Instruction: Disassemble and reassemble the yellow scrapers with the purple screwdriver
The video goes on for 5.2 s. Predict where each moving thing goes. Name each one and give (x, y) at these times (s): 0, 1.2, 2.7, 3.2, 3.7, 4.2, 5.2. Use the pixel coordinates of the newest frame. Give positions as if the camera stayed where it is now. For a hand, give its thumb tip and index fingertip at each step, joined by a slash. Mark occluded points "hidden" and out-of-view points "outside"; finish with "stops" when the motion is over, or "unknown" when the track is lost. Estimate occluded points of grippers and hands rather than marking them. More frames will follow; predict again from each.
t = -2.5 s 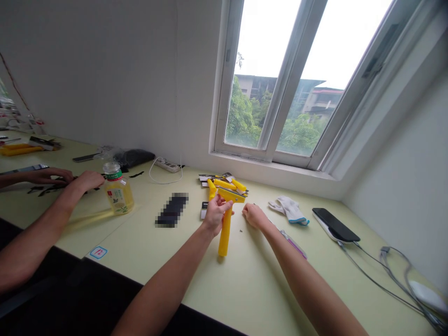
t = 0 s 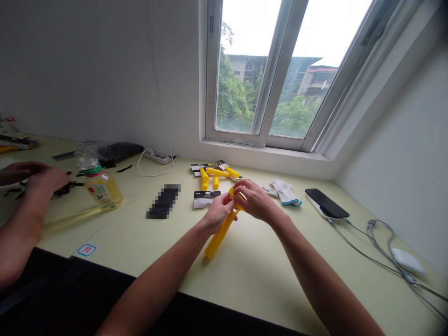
yellow scraper: (222, 230) (224, 233) (231, 244) (232, 243) (233, 245) (232, 244) (227, 241)
left hand: (243, 198)/(242, 198) (244, 206)/(244, 207) (245, 212)/(247, 213) (248, 213)/(250, 214) (249, 213)/(251, 216) (249, 213)/(250, 216) (242, 210)/(244, 214)
right hand: (236, 196)/(235, 198) (242, 208)/(235, 209) (246, 215)/(242, 215) (245, 214)/(244, 213) (247, 214)/(247, 215) (248, 215)/(248, 215) (245, 204)/(242, 209)

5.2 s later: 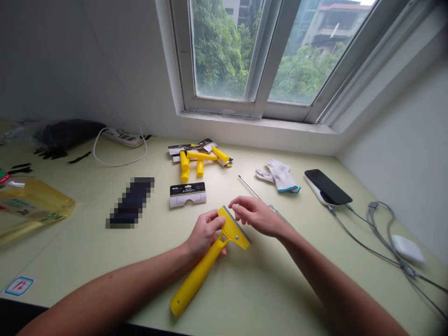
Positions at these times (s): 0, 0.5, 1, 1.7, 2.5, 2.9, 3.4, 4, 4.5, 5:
yellow scraper: (208, 262) (213, 252) (217, 253) (214, 256) (213, 257) stops
left hand: (229, 217)/(232, 219) (227, 210)/(231, 209) (225, 211)/(233, 208) (227, 214)/(235, 212) (228, 214)/(234, 215) (229, 215)/(235, 220) stops
right hand: (233, 207)/(230, 211) (237, 206)/(232, 204) (230, 217)/(228, 213) (231, 212)/(228, 214) (231, 217)/(226, 217) (233, 217)/(231, 219) (235, 217)/(232, 218) (228, 217)/(224, 206) (230, 215)/(225, 206) (234, 217)/(229, 218)

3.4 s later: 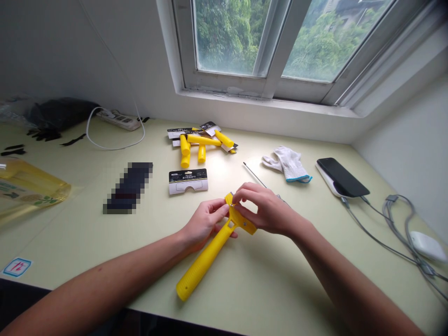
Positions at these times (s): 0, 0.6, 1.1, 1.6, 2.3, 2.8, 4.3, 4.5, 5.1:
yellow scraper: (212, 248) (213, 250) (213, 248) (210, 249) (212, 250) (212, 250) (184, 227) (180, 227) (201, 226)
left hand: (233, 205)/(240, 207) (234, 207)/(242, 208) (233, 207)/(241, 209) (234, 207)/(240, 210) (234, 207)/(241, 210) (234, 206)/(239, 210) (199, 188)/(204, 185) (199, 190)/(203, 186) (222, 188)/(224, 190)
right hand: (239, 207)/(236, 208) (232, 207)/(227, 194) (234, 205)/(228, 195) (238, 207)/(233, 208) (238, 206)/(236, 209) (237, 205)/(234, 208) (231, 204)/(226, 202) (227, 203)/(225, 201) (249, 202)/(249, 206)

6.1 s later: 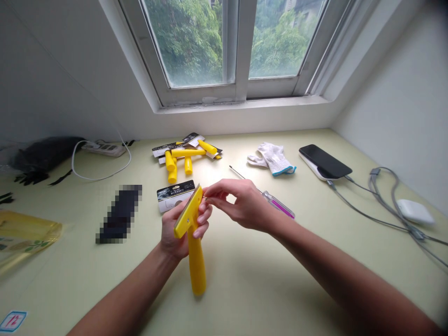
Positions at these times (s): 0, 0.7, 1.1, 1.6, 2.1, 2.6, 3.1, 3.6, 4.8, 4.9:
yellow scraper: (195, 243) (197, 245) (198, 246) (198, 247) (197, 249) (196, 254) (198, 257) (190, 250) (191, 242) (191, 243)
purple-handled screwdriver: (267, 196) (267, 196) (267, 196) (267, 196) (267, 196) (267, 196) (267, 196) (263, 195) (276, 207) (275, 207)
left hand: (190, 202)/(200, 200) (196, 202)/(204, 205) (199, 203)/(207, 203) (200, 204)/(205, 208) (198, 206)/(206, 206) (202, 209)/(212, 218) (207, 209)/(218, 208) (193, 202)/(206, 193) (190, 201)/(203, 185) (191, 201)/(203, 185)
right hand: (210, 200)/(204, 200) (208, 204)/(205, 207) (210, 203)/(207, 204) (210, 205)/(208, 209) (212, 204)/(208, 207) (210, 217)/(218, 196) (213, 215)/(216, 200) (260, 194)/(261, 182) (292, 210)/(284, 204) (291, 210)/(283, 204)

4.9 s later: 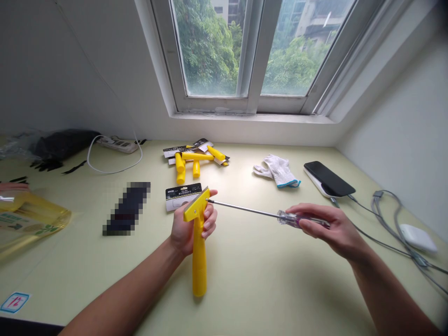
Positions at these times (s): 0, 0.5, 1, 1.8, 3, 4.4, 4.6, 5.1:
yellow scraper: (199, 242) (199, 242) (199, 244) (199, 245) (192, 239) (192, 241) (190, 238) (190, 237)
purple-handled screwdriver: (281, 217) (282, 217) (283, 218) (291, 214) (277, 203) (286, 207) stops
small metal screw: (210, 202) (210, 201) (211, 202) (211, 203) (202, 196) (202, 200) stops
left hand: (202, 202)/(214, 188) (202, 203)/(214, 189) (202, 202)/(212, 198) (203, 204)/(215, 198) (198, 203)/(192, 209) (193, 199)/(193, 196) (191, 198)/(190, 194) (191, 200)/(190, 196)
right hand: (297, 221)/(289, 215) (298, 220)/(289, 215) (300, 220)/(290, 216) (330, 205)/(322, 208) (318, 205)/(309, 194) (330, 196)/(315, 195) (323, 210)/(320, 194) (329, 201)/(312, 201)

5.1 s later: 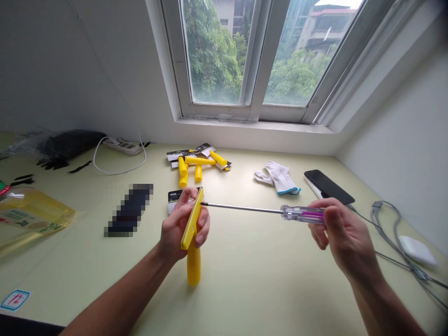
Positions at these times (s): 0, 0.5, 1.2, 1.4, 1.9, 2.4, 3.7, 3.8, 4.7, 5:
yellow scraper: (193, 240) (196, 240) (200, 240) (199, 240) (198, 241) (199, 237) (222, 212) (225, 214) (236, 197) (248, 179)
purple-handled screwdriver: (284, 213) (282, 211) (270, 206) (271, 205) (274, 211) (270, 207) (269, 201) stops
black and white packaging card: (176, 200) (176, 200) (176, 200) (176, 200) (176, 200) (176, 200) (176, 200) (176, 200) (197, 195) (208, 198)
left hand: (195, 204)/(194, 199) (196, 202)/(196, 198) (202, 199)/(201, 203) (203, 198)/(202, 202) (207, 203)/(204, 206) (205, 195)/(202, 198) (204, 186)/(204, 181) (194, 188)/(194, 181) (196, 184)/(203, 179) (205, 189)/(222, 190)
right hand: (328, 210)/(312, 209) (318, 221)/(321, 203) (295, 214)/(295, 200) (296, 208)/(295, 202) (298, 212)/(292, 210) (293, 201)/(291, 212) (219, 223)/(219, 229) (223, 221)/(221, 227) (235, 206)/(228, 202) (241, 192)/(240, 187)

